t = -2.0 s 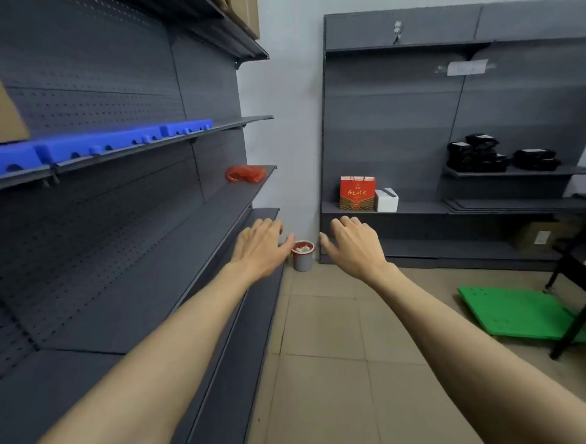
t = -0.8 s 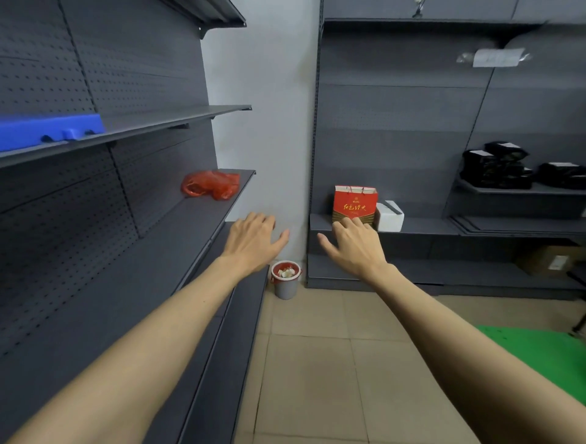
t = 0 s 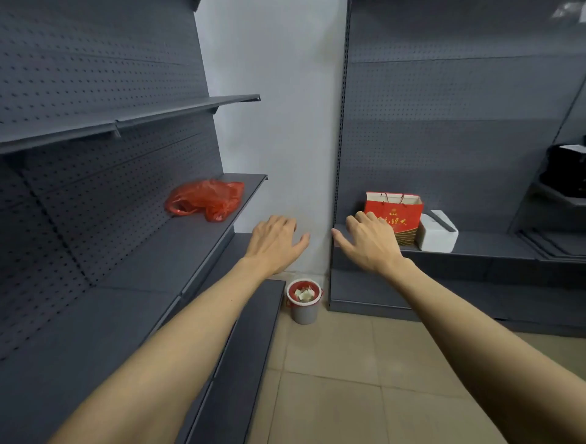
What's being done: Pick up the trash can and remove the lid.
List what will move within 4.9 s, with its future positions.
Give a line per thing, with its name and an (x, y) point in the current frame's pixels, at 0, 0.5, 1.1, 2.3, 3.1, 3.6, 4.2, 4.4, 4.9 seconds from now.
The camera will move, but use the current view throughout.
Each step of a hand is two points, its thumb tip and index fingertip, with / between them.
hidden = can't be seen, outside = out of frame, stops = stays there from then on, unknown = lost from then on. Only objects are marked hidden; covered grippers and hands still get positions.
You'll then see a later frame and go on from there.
white plastic ring lid: (304, 292) (304, 292) (304, 292) (304, 292) (304, 293) (306, 288) (345, 302) (346, 316) (344, 333)
left hand: (304, 233)/(288, 234) (308, 203)/(296, 205) (308, 179)/(299, 181) (299, 252)/(295, 252) (289, 288)/(289, 282) (293, 282)/(292, 277) (333, 294)/(334, 288) (335, 307)/(337, 302) (333, 324)/(335, 319)
right hand: (336, 229)/(353, 233) (326, 203)/(339, 207) (323, 179)/(333, 185) (312, 254)/(317, 256) (317, 287)/(319, 287) (320, 282)/(321, 283) (363, 302)/(366, 302) (364, 319)/(367, 318) (361, 340)/(364, 338)

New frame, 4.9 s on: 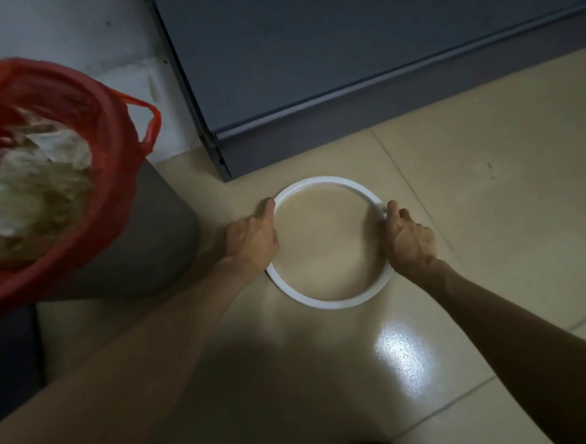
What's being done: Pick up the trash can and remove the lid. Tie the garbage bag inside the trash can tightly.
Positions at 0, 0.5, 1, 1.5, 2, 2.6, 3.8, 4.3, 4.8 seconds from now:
red garbage bag filled with trash: (50, 181) (50, 181) (50, 181) (50, 181) (19, 191) outside outside outside outside
left hand: (270, 223)/(269, 199) (241, 110)/(222, 118) outside outside outside outside unknown
right hand: (384, 227)/(391, 214) (360, 69)/(383, 74) (67, 10)/(128, 18) (56, 63)/(103, 101) (52, 51)/(90, 79) outside unknown

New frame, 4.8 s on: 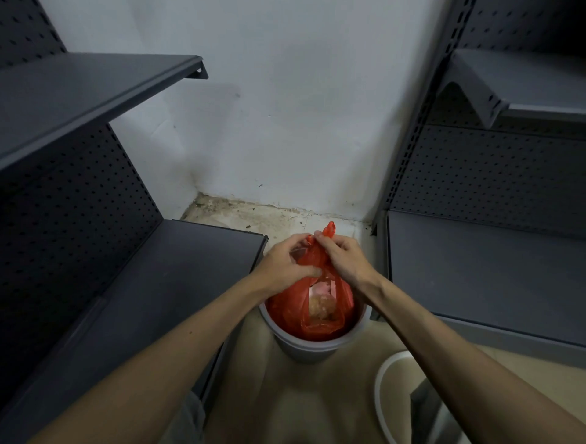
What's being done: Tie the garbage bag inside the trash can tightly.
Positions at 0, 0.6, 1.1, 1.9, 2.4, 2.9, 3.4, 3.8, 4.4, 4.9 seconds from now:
red garbage bag filled with trash: (312, 295) (312, 302) (310, 305) (308, 307) (310, 306) (310, 313) (310, 313) (310, 318) stops
left hand: (322, 273)/(315, 237) (305, 269)/(311, 272) (304, 277)/(306, 282) (294, 272)/(298, 273) (278, 274)/(269, 278) (259, 291)/(247, 296) (292, 262)/(289, 262) (313, 260)/(311, 261) (308, 264)/(307, 263) (315, 291)/(319, 292)
right hand: (317, 232)/(307, 249) (313, 259)/(303, 274) (309, 281)/(299, 288) (315, 275)/(312, 290) (353, 273)/(354, 292) (373, 284)/(375, 307) (322, 256)/(326, 264) (316, 278)/(304, 278) (310, 272)/(307, 291) (319, 287)/(322, 302)

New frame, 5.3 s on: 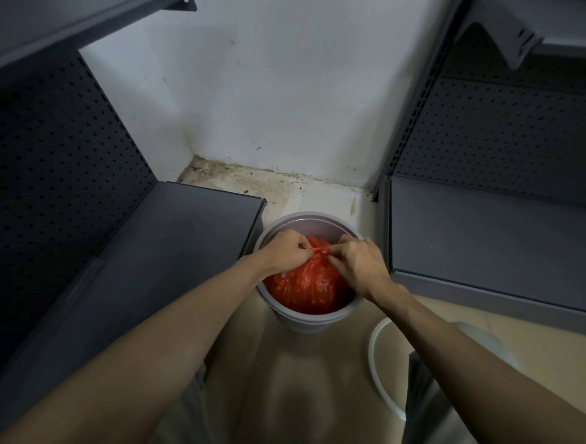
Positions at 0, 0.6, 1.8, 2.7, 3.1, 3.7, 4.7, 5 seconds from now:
red garbage bag filled with trash: (309, 279) (307, 283) (305, 279) (309, 280) (308, 282) (318, 256) hidden hidden
left hand: (313, 250)/(316, 256) (311, 251)/(304, 265) (274, 252)/(267, 257) (308, 278)/(307, 239) (307, 269)/(308, 258) (317, 214)/(319, 204) unknown
right hand: (327, 255)/(321, 250) (321, 254)/(315, 251) (345, 253)/(351, 259) (310, 281)/(317, 251) (312, 267)/(310, 256) (332, 213)/(325, 208) unknown

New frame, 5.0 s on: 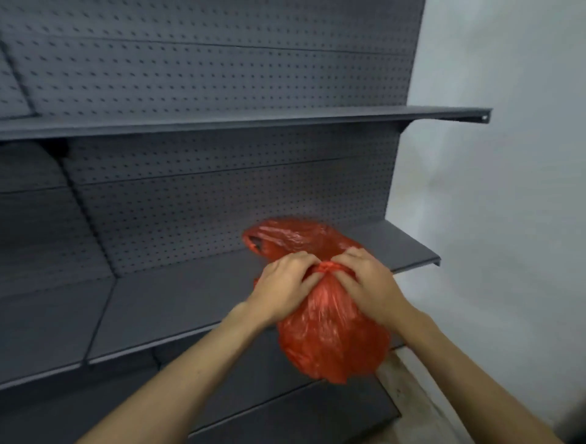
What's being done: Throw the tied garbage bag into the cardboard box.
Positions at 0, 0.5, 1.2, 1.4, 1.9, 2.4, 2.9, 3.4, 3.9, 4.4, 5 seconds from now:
red garbage bag filled with trash: (332, 328) outside hidden hidden hidden hidden hidden hidden hidden hidden hidden
left hand: (324, 270)/(323, 266) outside unknown
right hand: (336, 270)/(328, 264) outside unknown

